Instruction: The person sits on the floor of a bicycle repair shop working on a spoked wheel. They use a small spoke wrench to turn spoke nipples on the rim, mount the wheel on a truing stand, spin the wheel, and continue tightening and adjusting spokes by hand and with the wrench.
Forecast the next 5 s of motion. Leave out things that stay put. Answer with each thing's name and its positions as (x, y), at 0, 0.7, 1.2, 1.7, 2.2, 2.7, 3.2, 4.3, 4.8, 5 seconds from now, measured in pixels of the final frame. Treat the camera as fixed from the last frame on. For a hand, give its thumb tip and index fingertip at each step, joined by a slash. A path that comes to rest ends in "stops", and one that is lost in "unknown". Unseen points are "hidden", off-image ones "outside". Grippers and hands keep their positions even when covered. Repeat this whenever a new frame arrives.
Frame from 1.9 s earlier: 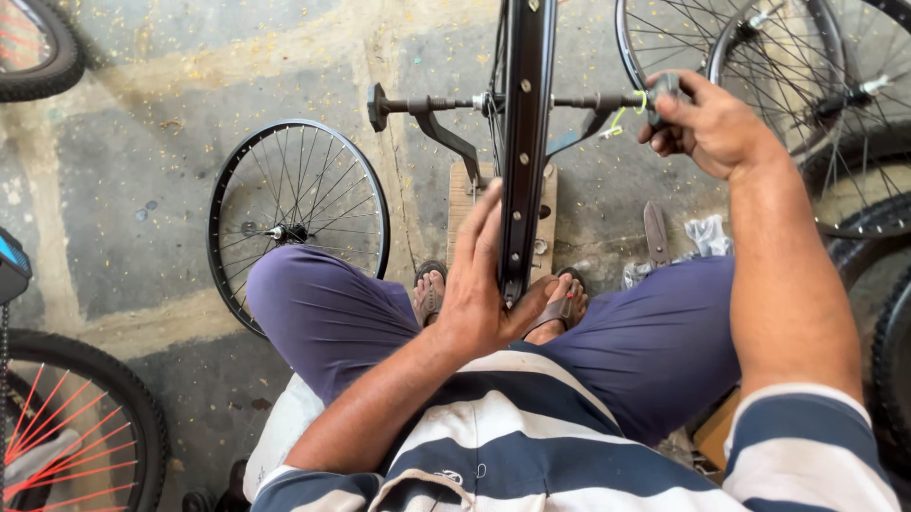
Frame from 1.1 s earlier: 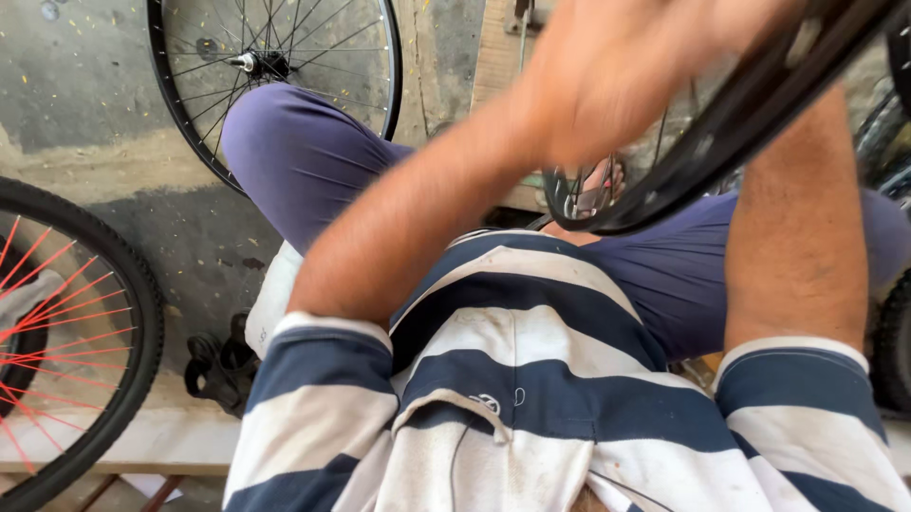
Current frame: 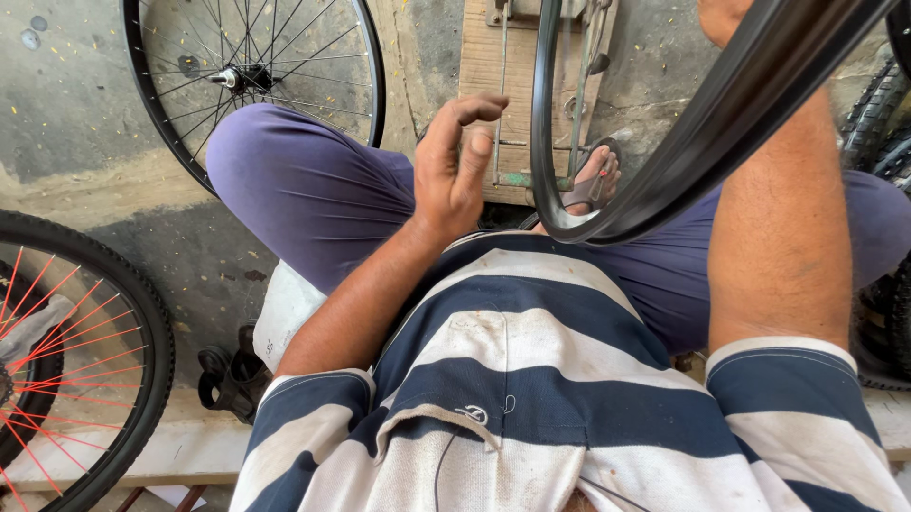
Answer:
black spoked bicycle wheel: (669, 71) outside outside outside outside outside outside outside outside outside
left hand: (488, 131)/(495, 107) (644, 167)/(612, 76) outside outside outside outside outside outside outside outside

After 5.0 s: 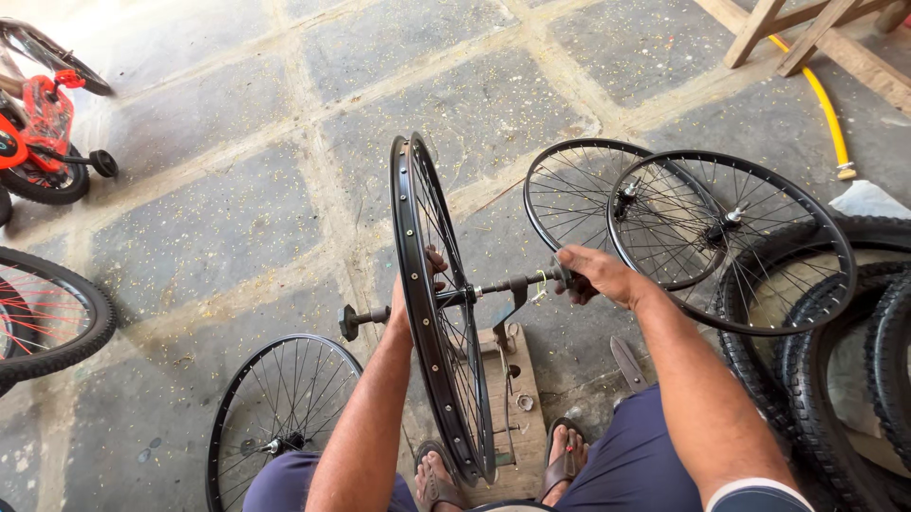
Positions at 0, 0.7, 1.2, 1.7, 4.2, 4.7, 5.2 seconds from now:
black spoked bicycle wheel: (441, 299) (440, 300) (441, 299) (448, 302) hidden (703, 353) (703, 353)
black spoked bicycle wheel: (290, 438) (290, 438) (290, 438) (290, 438) (290, 438) (175, 423) (245, 248)
left hand: (433, 254)/(439, 251) (430, 251)/(440, 253) (436, 250)/(442, 239) (440, 268)/(443, 251) (320, 511)/outside (120, 485)/(118, 506) outside
right hand: (559, 258)/(547, 255) (561, 275)/(547, 250) (563, 264)/(555, 246) (570, 273)/(563, 256) unknown

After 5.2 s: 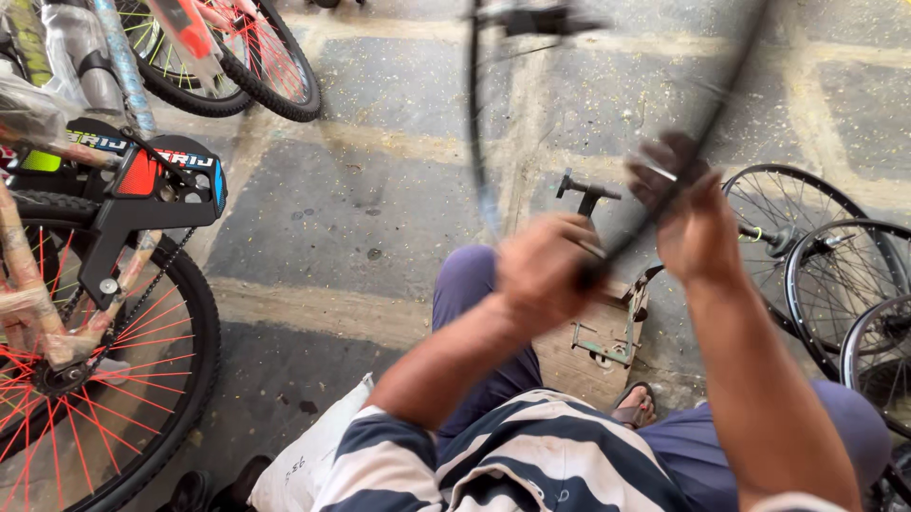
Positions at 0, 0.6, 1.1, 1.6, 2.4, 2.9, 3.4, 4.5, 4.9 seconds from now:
black spoked bicycle wheel: (598, 71) (771, 221) (698, 235) (693, 262) (695, 224) (693, 215) (682, 208) (698, 201) (698, 201)
left hand: (611, 264)/(592, 258) (692, 432)/(690, 380) (525, 262)/(537, 255) (527, 264)/(538, 254) (583, 219)/(579, 210) (689, 197)/(669, 189) (671, 200)/(656, 194) (648, 174)/(615, 163) (630, 173)/(592, 168)
right hand: (726, 179)/(672, 136) (775, 212)/(754, 211) (678, 215)/(681, 214) (681, 216)/(676, 223) (675, 209)/(681, 197) (663, 208)/(662, 219) (779, 248)/(796, 216) (764, 225)/(781, 221) (750, 211)/(776, 212)

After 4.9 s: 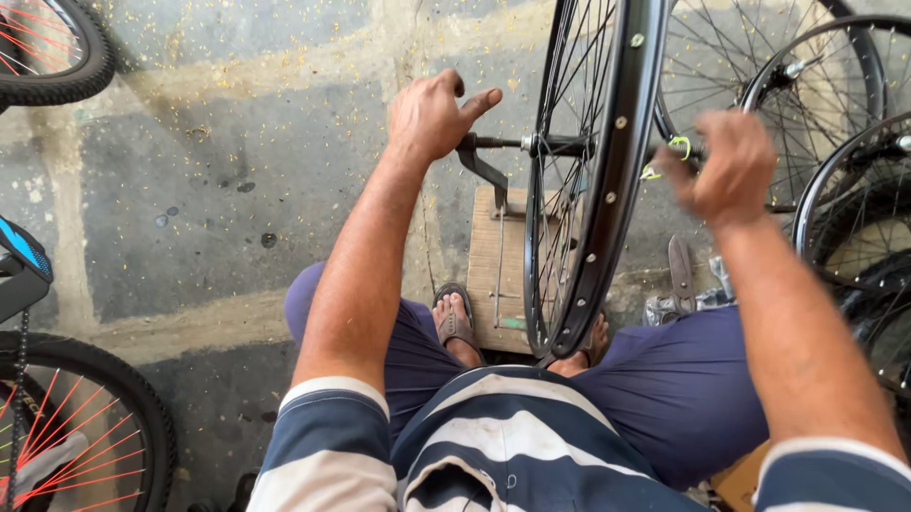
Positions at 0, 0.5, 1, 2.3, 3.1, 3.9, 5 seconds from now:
right hand: (658, 131)/(697, 110) (640, 129)/(677, 124) (649, 110)/(686, 106) (656, 119)/(677, 123) (641, 117)/(673, 118) (662, 116)/(676, 111) (674, 118)/(680, 114)

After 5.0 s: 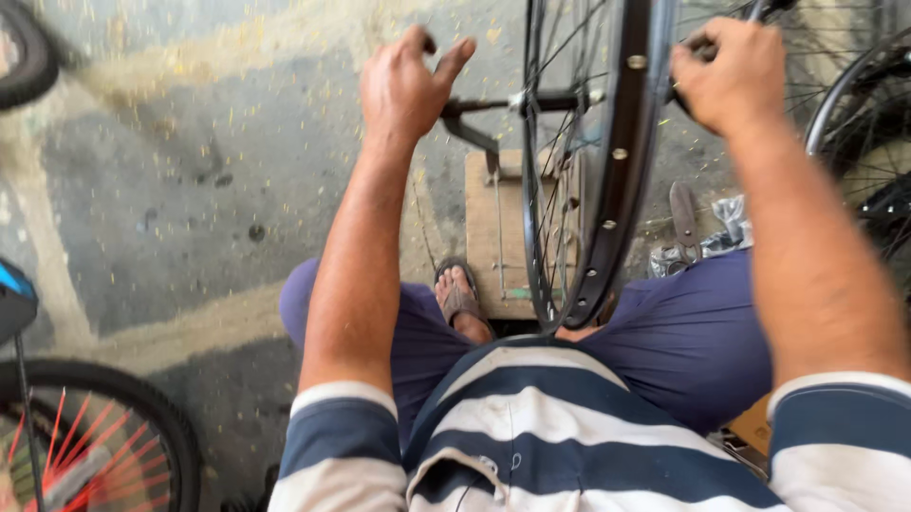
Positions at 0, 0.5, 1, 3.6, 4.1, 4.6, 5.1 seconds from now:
black spoked bicycle wheel: (591, 105) (591, 105) (591, 105) hidden (579, 251) (582, 264) (594, 239)
left hand: (474, 44)/(427, 52) (477, 44)/(427, 52) (465, 54)/(431, 58) (546, 339)/(532, 302) (541, 322)/(539, 302) (549, 337)/(540, 317) (549, 336)/(546, 314)
right hand: (686, 49)/(692, 43) (667, 35)/(696, 42) (694, 46)/(689, 40) unknown

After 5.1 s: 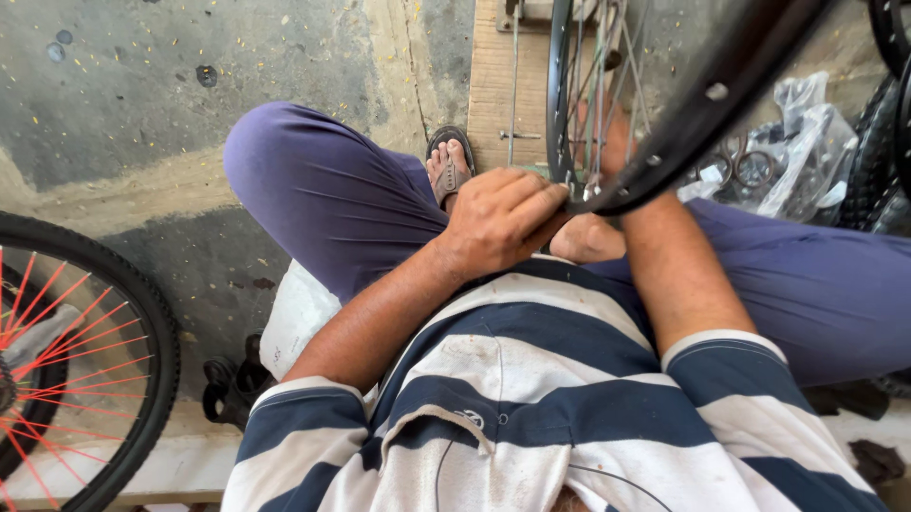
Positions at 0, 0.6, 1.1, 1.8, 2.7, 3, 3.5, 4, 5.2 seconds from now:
black spoked bicycle wheel: (662, 78) (692, 54) (687, 62) (674, 72) (695, 57) (684, 44) (660, 48) (643, 69) (684, 66)
small round silver spoke wrench: hidden (618, 101) (599, 125) (584, 137) (570, 137) (578, 141) (588, 149) (587, 172) (574, 133)
left hand: (561, 217)/(563, 189) (597, 94)/(580, 48) (576, 75)/(569, 49) (569, 84)/(578, 65) (586, 145)/(571, 113) (589, 151)/(582, 116) (604, 156)/(582, 134) (571, 183)/(612, 151) (583, 98)/(584, 84)
right hand: (568, 124)/(570, 77) (587, 91)/(594, 67) (581, 121)/(580, 94) (581, 124)/(581, 114) (570, 193)/(586, 173) (569, 197)/(579, 182) (571, 194)/(584, 183) (601, 207)/(624, 189) (578, 151)/(583, 122)

